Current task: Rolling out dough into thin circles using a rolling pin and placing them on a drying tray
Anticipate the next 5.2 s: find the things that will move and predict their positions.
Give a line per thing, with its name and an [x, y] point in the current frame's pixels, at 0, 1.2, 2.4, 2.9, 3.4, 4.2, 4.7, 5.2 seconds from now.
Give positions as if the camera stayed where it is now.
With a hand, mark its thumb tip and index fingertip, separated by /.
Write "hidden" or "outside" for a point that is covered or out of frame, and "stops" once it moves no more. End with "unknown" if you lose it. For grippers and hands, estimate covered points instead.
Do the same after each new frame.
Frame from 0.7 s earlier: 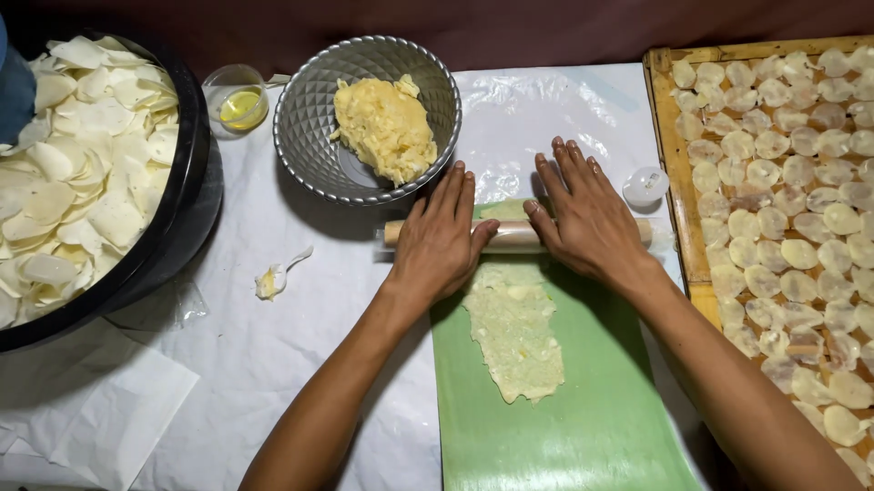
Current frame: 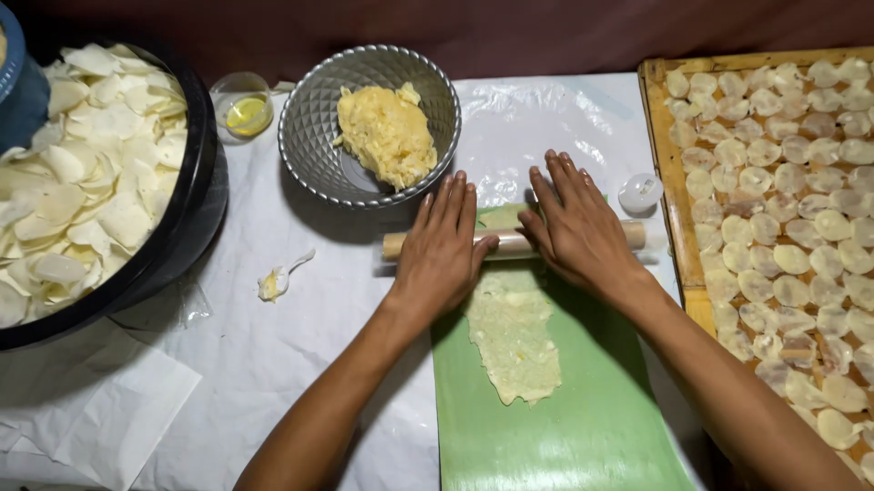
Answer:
plastic-wrapped wooden rolling pin: [513, 241] [526, 246] [516, 289] [509, 280] [536, 285] [536, 285] [536, 285] [526, 258]
small piece of yellow dough: hidden hidden hidden [417, 104] [438, 133] [454, 152] [602, 188] [719, 193]
left hand: [496, 241]/[472, 190] [458, 243]/[447, 210] [485, 272]/[468, 235] [478, 270]/[457, 233] [440, 185]/[405, 127] [416, 163]/[405, 124] [378, 176]/[369, 127] [507, 274]/[498, 229]
right hand: [522, 217]/[531, 175] [534, 231]/[536, 197] [399, 159]/[406, 158] [416, 98]/[428, 108] [429, 140]/[439, 125] [469, 151]/[455, 152] [602, 210]/[606, 184] [721, 225]/[730, 191]

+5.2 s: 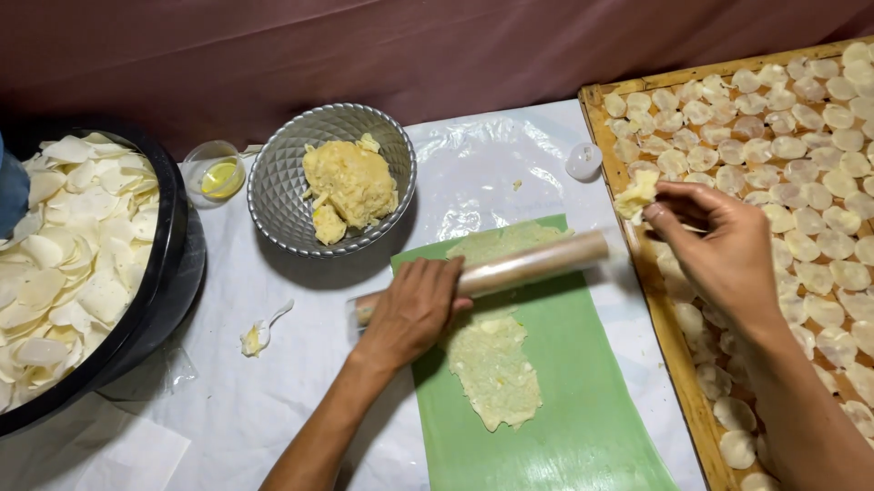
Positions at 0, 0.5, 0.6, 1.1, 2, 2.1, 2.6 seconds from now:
plastic-wrapped wooden rolling pin: [481, 278] [508, 250] [509, 250] [530, 258] stops
small piece of yellow dough: [636, 194] [532, 270] [530, 271] [520, 287] [523, 288] [523, 288] hidden
left hand: [471, 295]/[457, 255] [493, 275]/[480, 233] [496, 275]/[484, 232] [510, 281]/[505, 240] [501, 282]/[509, 240] [496, 283]/[514, 245] [500, 289]/[518, 249]
right hand: [647, 221]/[649, 190] [547, 283]/[531, 272] [549, 281]/[534, 274] [558, 330]/[535, 286] [556, 338]/[541, 308] [552, 338]/[543, 318] [555, 320]/[551, 288]

